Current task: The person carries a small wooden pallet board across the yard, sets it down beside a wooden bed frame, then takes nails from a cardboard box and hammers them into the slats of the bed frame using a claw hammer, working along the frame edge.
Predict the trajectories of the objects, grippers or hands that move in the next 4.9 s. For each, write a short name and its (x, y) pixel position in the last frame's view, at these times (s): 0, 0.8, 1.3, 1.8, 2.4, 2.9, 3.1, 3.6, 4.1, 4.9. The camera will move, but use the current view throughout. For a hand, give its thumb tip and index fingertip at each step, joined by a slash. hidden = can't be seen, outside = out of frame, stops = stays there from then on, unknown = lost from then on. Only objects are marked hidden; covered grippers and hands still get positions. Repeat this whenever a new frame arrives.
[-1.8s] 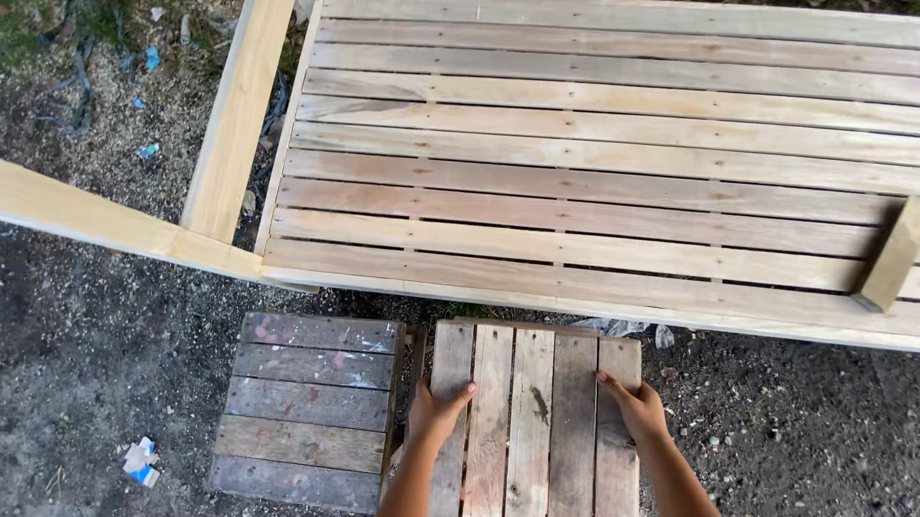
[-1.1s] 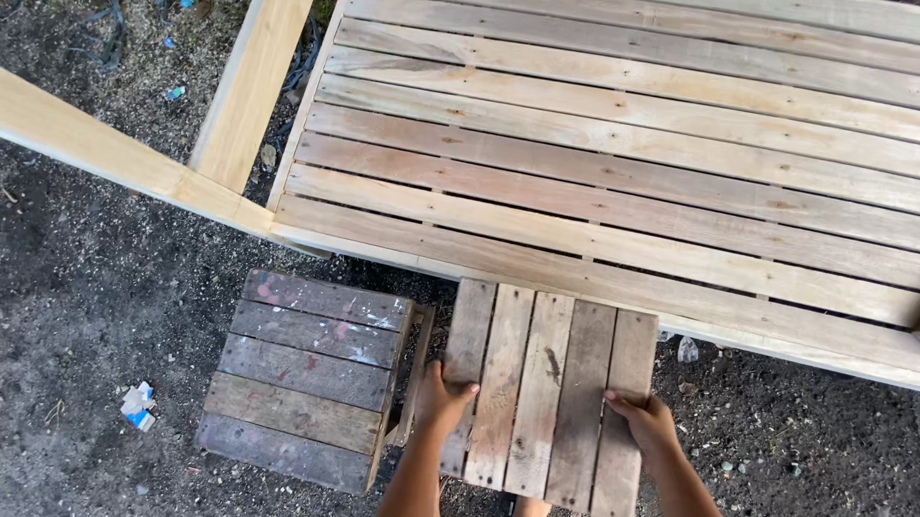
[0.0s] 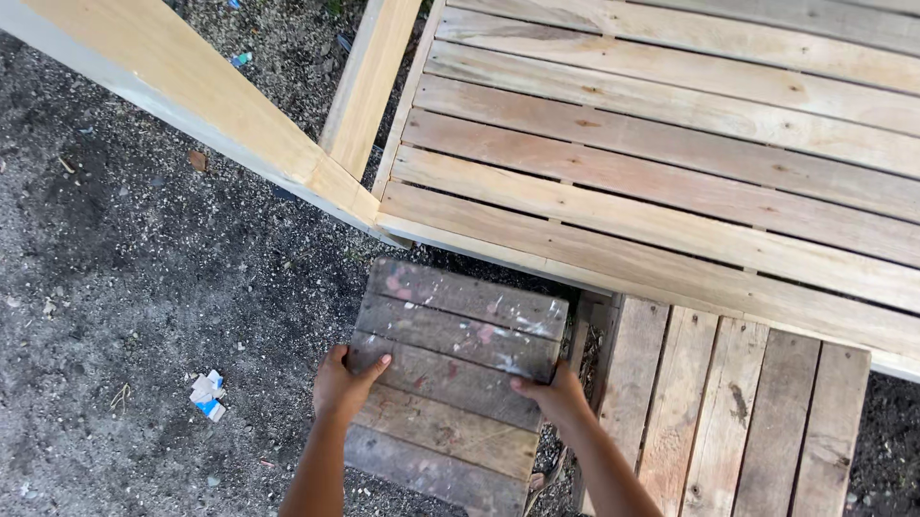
light wooden slatted pallet stool: (726, 416) (719, 428) (687, 408) (697, 406) (697, 406) (711, 415) (741, 420) (769, 424) (723, 407) outside
gray paint-stained pallet stool: (451, 385) (473, 343) stops
left hand: (392, 364)/(350, 352) (643, 396)/(593, 365) (606, 360)/(565, 361) (592, 424)/(534, 350) (590, 410)/(540, 356) (599, 420)/(538, 357) (612, 422)/(537, 366) (643, 404)/(577, 361) (560, 358)/(525, 328) (567, 391)/(531, 339)
right hand: (512, 384)/(536, 370) (762, 421)/(864, 434) (749, 412)/(797, 419) (578, 458)/(601, 365) (720, 410)/(816, 402) (756, 400)/(767, 415) (768, 413)/(851, 414) (769, 411)/(791, 431) (727, 401)/(752, 426) (604, 463)/(637, 368)

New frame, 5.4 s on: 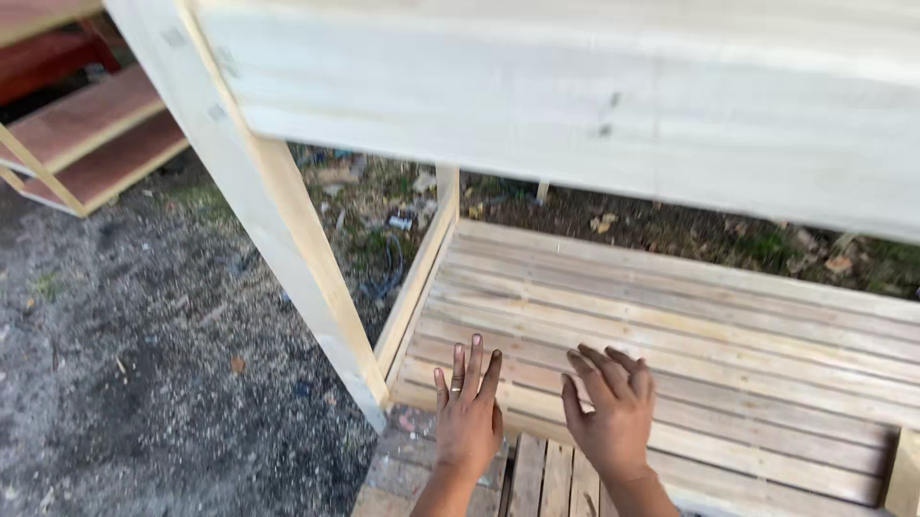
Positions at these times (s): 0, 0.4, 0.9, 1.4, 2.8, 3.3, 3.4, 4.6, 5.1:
left hand: (490, 406)/(494, 352) (517, 184)/(516, 76) (546, 181)/(523, 61) (558, 172)/(521, 63) (479, 32)/(457, 24) (492, 73)/(462, 56) (493, 79)/(465, 64) (829, 63)/(835, 77) (802, 64)/(801, 80)
right hand: (572, 380)/(574, 359) (691, 142)/(794, 60) (695, 150)/(802, 77) (706, 161)/(791, 102) (550, 79)/(570, 45) (561, 88)/(583, 52) (564, 91)/(585, 57) (669, 143)/(664, 149) (656, 139)/(656, 156)

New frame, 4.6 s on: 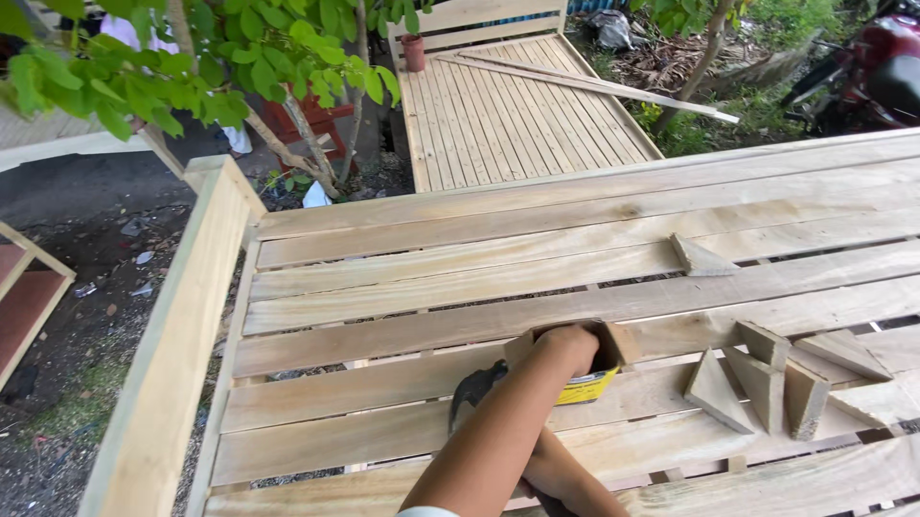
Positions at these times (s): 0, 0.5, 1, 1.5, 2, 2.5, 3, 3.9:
claw hammer: (482, 395) (492, 403) (501, 431) outside outside outside outside outside
metal nail: hidden hidden (441, 386) outside outside outside outside outside
left hand: (583, 358)/(590, 359) (569, 349)/(572, 351) (442, 385)/(434, 383) outside outside outside outside outside/(425, 502)
right hand: (498, 451)/(498, 441) (488, 457)/(494, 451) (492, 433)/(497, 436) outside outside outside outside outside

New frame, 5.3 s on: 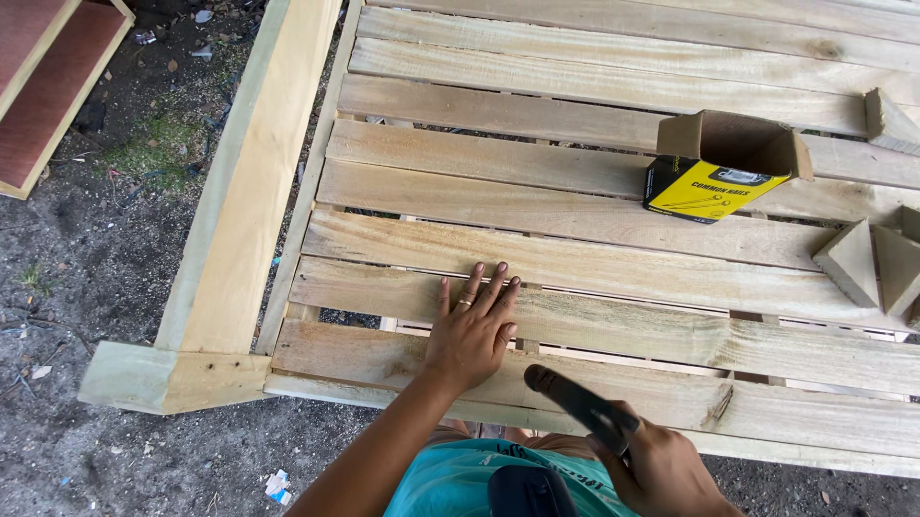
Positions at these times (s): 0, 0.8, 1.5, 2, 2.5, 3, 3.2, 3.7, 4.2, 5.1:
claw hammer: (589, 409) (644, 270) (636, 284) (639, 285) (642, 284) (650, 266) (649, 260) (652, 257) (617, 301) (585, 317)
left hand: (513, 324)/(516, 281) (519, 319)/(506, 287) (678, 204)/(685, 204) (674, 198)/(672, 202) (726, 175)/(730, 171) (515, 314)/(514, 306) (523, 317)/(519, 310) (526, 312)/(520, 308) (533, 321)/(537, 257) (497, 291)/(487, 246)
right hand: (598, 451)/(604, 416) (638, 296)/(659, 289) (627, 306)/(647, 297) (631, 307)/(652, 299) (634, 307)/(655, 300) (639, 287)/(656, 282) (639, 282)/(658, 282) (640, 278)/(660, 277) (613, 327)/(629, 321) (582, 348)/(591, 322)

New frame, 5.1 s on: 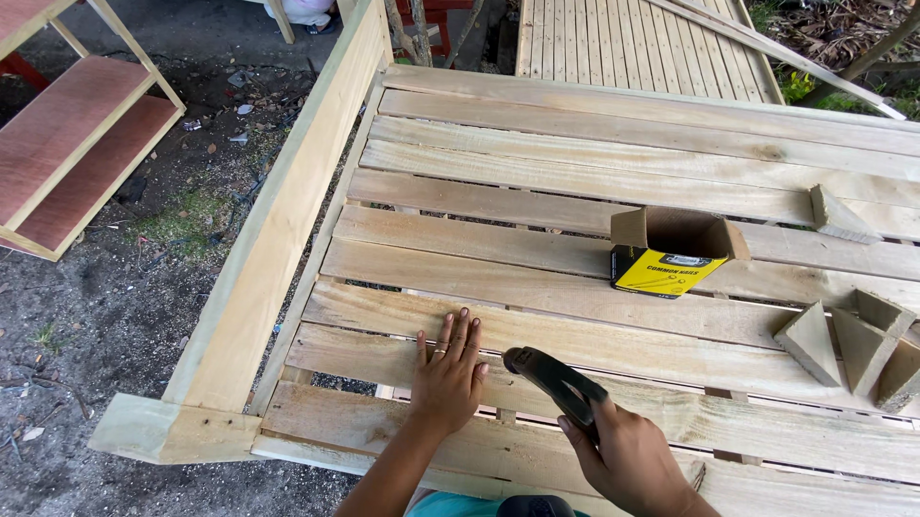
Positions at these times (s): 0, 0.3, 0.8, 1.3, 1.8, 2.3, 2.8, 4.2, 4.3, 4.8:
claw hammer: (566, 392) (579, 396) (637, 338) (727, 337) (710, 349) (678, 347) (588, 353) (573, 337) (578, 341) (680, 312)
metal nail: hidden hidden hidden hidden hidden (605, 241) (506, 329) (509, 337) (509, 337) hidden
left hand: (485, 364)/(476, 321) (483, 365)/(474, 321) (523, 334)/(522, 299) (655, 274)/(663, 279) (644, 271)/(648, 269) (604, 247)/(595, 247) (509, 330)/(505, 327) (494, 329)/(492, 328) (491, 328)/(490, 326) (605, 259)/(610, 253)
right hand: (563, 424)/(573, 398) (569, 427)/(577, 396) (624, 356)/(642, 349) (698, 343)/(698, 352) (685, 355)/(684, 366) (654, 350)/(655, 358) (575, 368)/(592, 371) (560, 364)/(574, 358) (564, 368)/(574, 351) (659, 323)/(674, 326)

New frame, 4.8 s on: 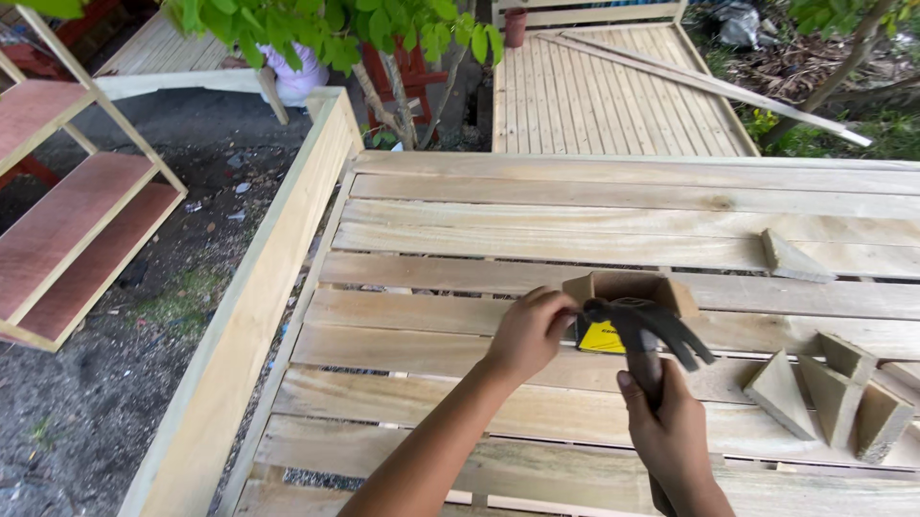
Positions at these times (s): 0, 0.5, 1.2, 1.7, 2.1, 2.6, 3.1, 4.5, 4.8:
claw hammer: (644, 366) (703, 381) (671, 359) (675, 342) (552, 333) (392, 360) (400, 351) stops
metal nail: hidden hidden hidden (617, 282) (498, 302) (320, 428) (301, 438) (316, 395) (298, 388)
left hand: (565, 318)/(569, 313) (614, 332)/(619, 333) (612, 299)/(622, 301) (616, 279)/(612, 280) (502, 308)/(501, 305) (324, 428)/(316, 426) (293, 436)/(290, 434) (317, 397)/(313, 388) (295, 385)/(293, 381)
right hand: (625, 379)/(641, 380) (671, 386)/(673, 397) (645, 362)/(649, 378) (648, 343)/(653, 354) (537, 344)/(550, 353) (382, 360)/(397, 362) (342, 459)/(347, 394) (340, 399)/(332, 386) (343, 395)/(335, 374)

